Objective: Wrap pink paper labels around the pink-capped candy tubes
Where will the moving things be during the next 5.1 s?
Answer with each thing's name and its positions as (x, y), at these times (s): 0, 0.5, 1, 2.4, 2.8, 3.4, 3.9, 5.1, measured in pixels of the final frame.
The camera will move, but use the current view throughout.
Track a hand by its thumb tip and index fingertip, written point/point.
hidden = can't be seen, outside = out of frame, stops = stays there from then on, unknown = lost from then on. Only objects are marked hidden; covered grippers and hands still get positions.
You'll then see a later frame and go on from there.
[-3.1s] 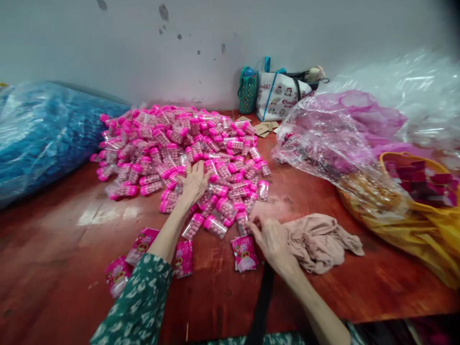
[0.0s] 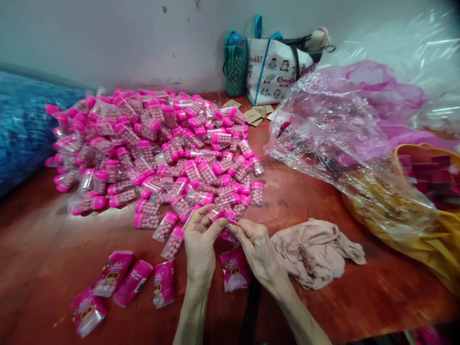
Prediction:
pink printed label sleeve: (226, 224) (224, 231) (227, 230) (206, 222) (216, 229) (217, 214) (213, 212) (216, 216)
pink-capped candy tube: hidden hidden hidden (238, 233) (239, 239) (238, 231) (235, 233) (227, 235)
left hand: (225, 218)/(216, 214) (219, 222)/(211, 224) (222, 225)/(217, 228) (202, 218)/(204, 211) (212, 222)/(214, 211) (221, 219)/(217, 220) (214, 220)/(214, 220) (213, 226)/(230, 220)
right hand: (231, 226)/(234, 245) (229, 229)/(229, 238) (237, 224)/(236, 241) (235, 229)/(231, 217) (227, 241)/(223, 223) (227, 235)/(233, 228) (226, 236)/(226, 229) (222, 242)/(221, 240)

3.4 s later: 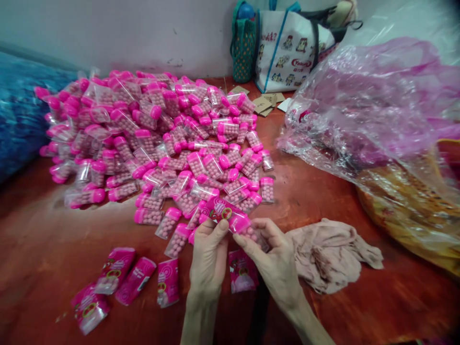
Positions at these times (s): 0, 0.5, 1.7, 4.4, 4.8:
pink-capped candy tube: (247, 231) (243, 233) (236, 235) hidden hidden
candy tube in pink label: (168, 283) (168, 283) (168, 283) (168, 283) (151, 281)
left hand: (231, 220)/(226, 220) (223, 220)/(222, 219) (223, 228)/(240, 220) (163, 287)/(152, 265) (160, 280)/(150, 258)
right hand: (238, 237)/(243, 229) (236, 238)/(235, 230) (231, 244)/(229, 242) (289, 246)/(290, 243) (289, 243)/(289, 243)

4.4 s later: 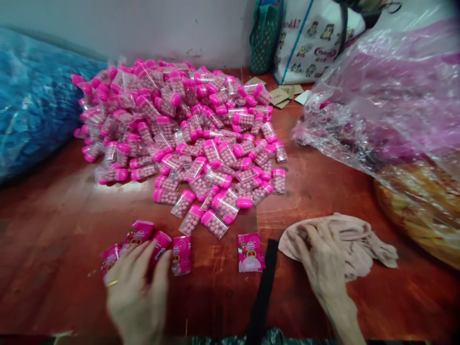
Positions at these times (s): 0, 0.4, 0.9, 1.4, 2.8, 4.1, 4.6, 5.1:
pink printed label sleeve: (250, 252) (250, 252) (250, 252) (250, 244) (256, 235) (207, 227) (198, 220) (199, 211)
pink-capped candy tube: hidden hidden hidden hidden hidden hidden (237, 201) (242, 229)
candy tube in pink label: (181, 255) (167, 251) (162, 257) stops
left hand: (178, 257)/(169, 237) (175, 252)/(167, 231) (241, 248)/(243, 242) (246, 252)/(241, 240) (259, 231)/(259, 231) (201, 216)/(199, 212) (190, 217)/(193, 208) (191, 206)/(191, 198)
right hand: (297, 233)/(298, 233) (298, 231)/(298, 232) (266, 252)/(275, 245) (261, 244)/(260, 251) (261, 246)/(258, 259) (247, 204)/(234, 192) (241, 209)/(232, 196) (235, 237)/(244, 221)

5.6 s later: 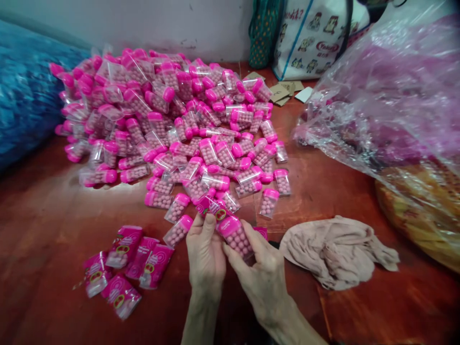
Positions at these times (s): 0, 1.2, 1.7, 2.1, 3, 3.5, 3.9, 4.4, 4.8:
pink printed label sleeve: (213, 211) (222, 205) (219, 208) (223, 207) (226, 203) (232, 201) (227, 205) (225, 205) (269, 209)
pink-capped candy tube: (236, 238) (238, 232) (239, 237) (242, 235) (238, 229) (242, 228) (239, 233) (241, 229) (256, 237)
left hand: (214, 213)/(210, 217) (231, 215)/(240, 213) (233, 219)/(243, 215) (236, 222)/(246, 219) (222, 218)/(238, 209) (230, 226)/(241, 218) (233, 223)/(242, 215) (235, 231)/(245, 223) (258, 240)/(266, 247)
right hand: (233, 243)/(241, 222) (240, 251)/(241, 234) (239, 253)/(237, 245) (239, 251)/(238, 241) (242, 238)/(239, 242) (239, 241)/(237, 241) (236, 247)/(235, 241) (241, 245)/(245, 239) (255, 223)/(252, 232)

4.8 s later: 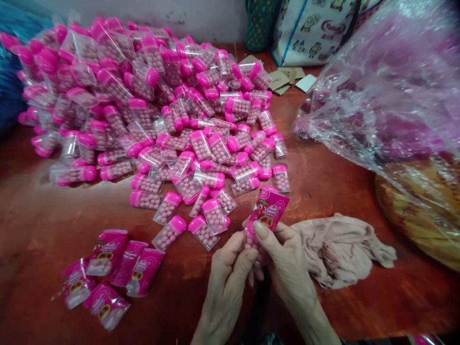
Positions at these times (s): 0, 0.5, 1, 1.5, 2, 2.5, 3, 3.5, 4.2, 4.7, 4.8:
pink printed label sleeve: (268, 212) (279, 216) (273, 216) (265, 209) (271, 221) (261, 212) (249, 212) (239, 217) (239, 230) (238, 236) (236, 236)
pink-capped candy tube: (254, 242) (257, 244) (256, 241) (250, 235) (252, 244) (249, 234) (248, 233) (250, 251) (250, 255) (241, 251) (239, 250)
left hand: (256, 247)/(264, 253) (266, 253)/(270, 252) (264, 248)/(267, 247) (257, 241)/(259, 243) (263, 247)/(260, 239) (256, 237)/(245, 215) (241, 229)/(245, 219) (246, 240)/(248, 249) (254, 251)/(260, 261) (240, 251)/(247, 244) (235, 249)/(240, 241)
right hand: (253, 228)/(250, 237) (261, 223)/(255, 221) (256, 229)/(246, 227) (262, 226)/(249, 235) (251, 228)/(242, 227) (259, 226)/(248, 241) (250, 240)/(247, 228) (259, 258)/(249, 264) (259, 256)/(256, 267) (252, 263)/(252, 248) (253, 261)/(248, 244)

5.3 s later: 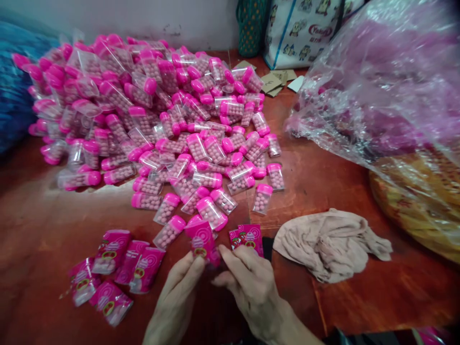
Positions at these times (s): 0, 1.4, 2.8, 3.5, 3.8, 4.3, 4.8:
pink printed label sleeve: (203, 241) (177, 261) stops
pink-capped candy tube: (205, 249) (175, 264) stops
pink printed label sleeve: (248, 239) (248, 239) (245, 249) (263, 238) (266, 243) (252, 255) (250, 259)
left hand: (203, 259)/(204, 253) (263, 256)/(272, 235) (236, 243)/(236, 240) (244, 238)/(242, 234) (240, 240)/(243, 233) (247, 249)/(244, 234) (243, 243)/(246, 258)
right hand: (225, 270)/(221, 242) (314, 239)/(321, 231) (251, 258)/(254, 244) (270, 241)/(267, 235) (271, 242)/(268, 242) (258, 253)/(254, 263) (250, 256)/(247, 266)

